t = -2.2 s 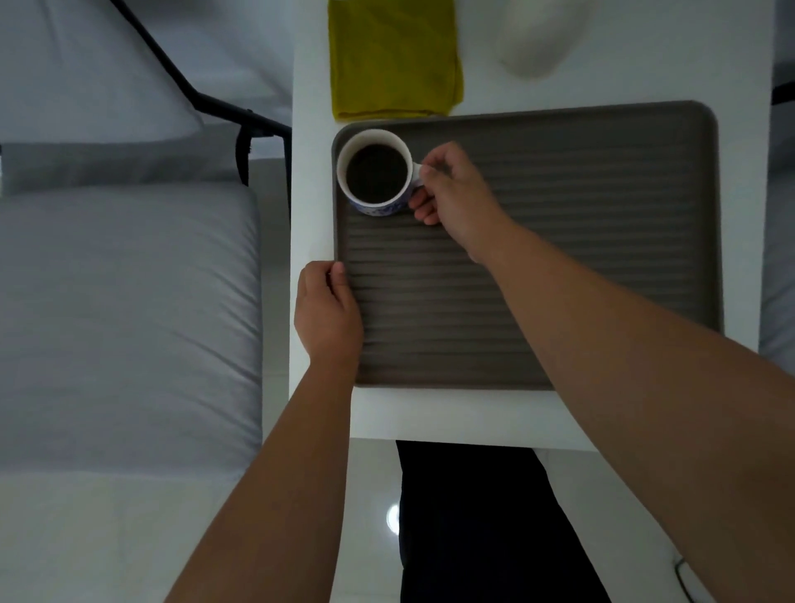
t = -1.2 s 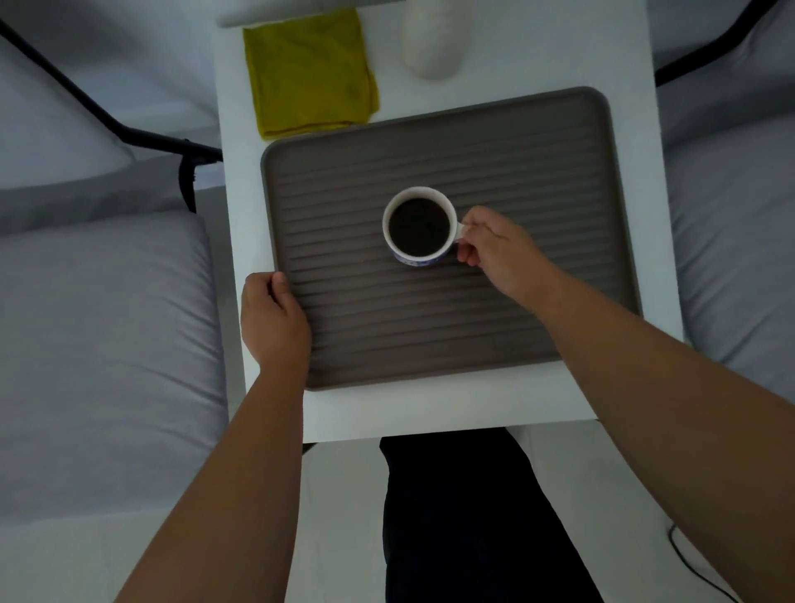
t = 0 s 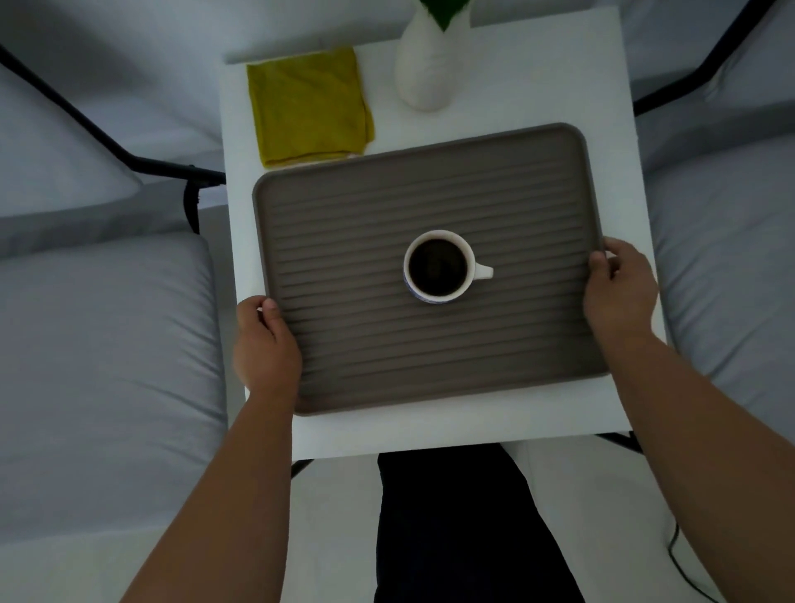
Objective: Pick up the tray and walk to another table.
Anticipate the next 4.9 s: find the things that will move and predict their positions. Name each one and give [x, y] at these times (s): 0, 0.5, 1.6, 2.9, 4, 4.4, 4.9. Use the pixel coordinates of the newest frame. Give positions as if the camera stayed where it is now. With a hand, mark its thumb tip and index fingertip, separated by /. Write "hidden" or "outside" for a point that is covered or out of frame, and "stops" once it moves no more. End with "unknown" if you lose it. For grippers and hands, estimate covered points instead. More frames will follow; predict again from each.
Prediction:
blue and white coffee cup: [439, 266] [392, 310] hidden hidden hidden hidden hidden
gray ribbed tray: [435, 270] [400, 322] hidden hidden hidden hidden hidden
left hand: [263, 304]/[266, 305] [151, 403]/[166, 400] unknown

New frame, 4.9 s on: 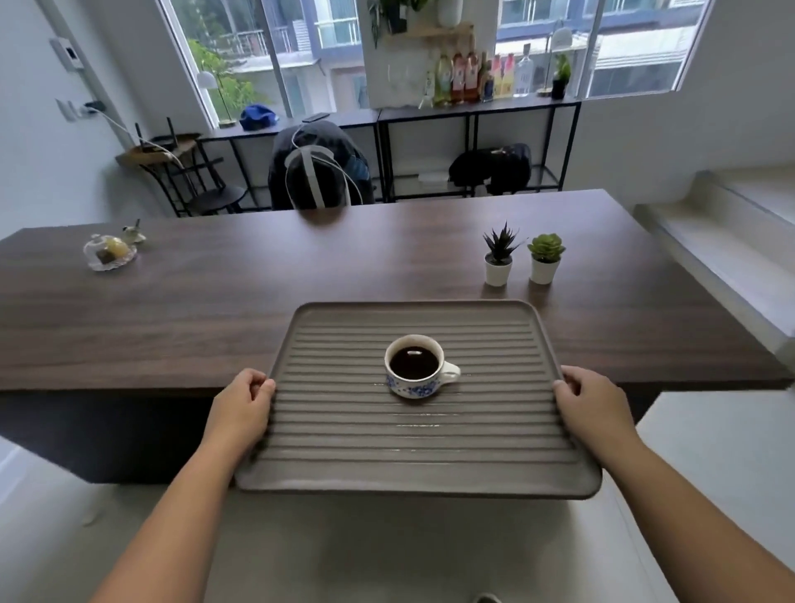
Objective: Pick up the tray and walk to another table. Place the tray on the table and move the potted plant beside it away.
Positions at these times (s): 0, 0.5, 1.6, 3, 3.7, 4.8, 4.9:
blue and white coffee cup: [415, 367] [400, 327] [416, 287] [463, 265] stops
gray ribbed tray: [417, 390] [407, 365] [416, 325] [472, 304] [432, 295] stops
spiky dark succulent in white pot: [498, 259] [498, 259] [498, 259] [498, 259] [498, 259] [569, 175] [572, 175]
round green succulent in white pot: [545, 259] [545, 259] [545, 259] [545, 259] [589, 244] [608, 170] [607, 170]
left hand: [271, 380]/[271, 386] [278, 340]/[280, 345] [306, 294]/[306, 301] [363, 257]/[351, 254] [564, 234]/[541, 218] [581, 191]/[562, 181] [584, 192]/[565, 182]
right hand: [559, 381]/[544, 381] [519, 335]/[519, 332] [522, 294]/[527, 284] [574, 277]/[585, 282] [573, 268]/[584, 255] [594, 185]/[608, 178] [592, 185]/[607, 178]

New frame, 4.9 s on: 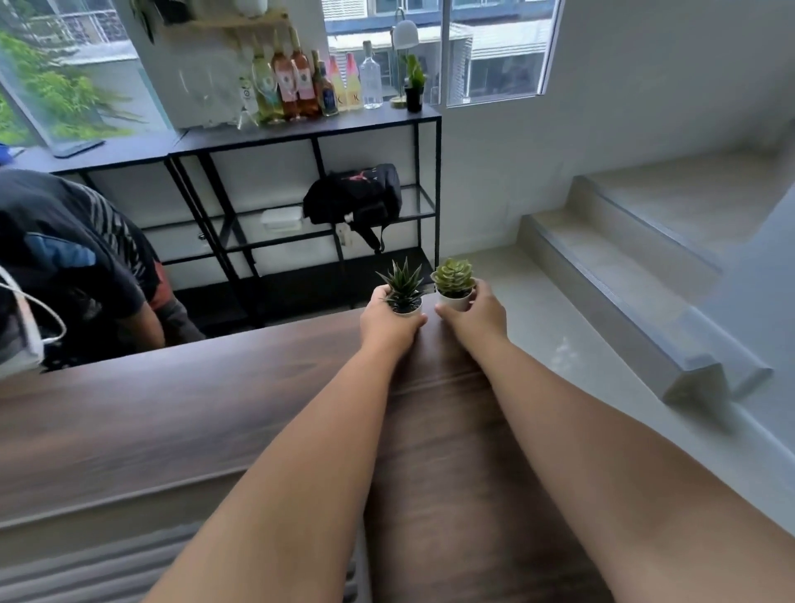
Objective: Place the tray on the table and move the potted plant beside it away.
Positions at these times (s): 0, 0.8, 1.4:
gray ribbed tray: [143, 559] [143, 559] outside
left hand: [426, 316]/[398, 292] [410, 384]/[366, 335] outside
right hand: [437, 304]/[461, 283] [462, 400]/[465, 363] outside

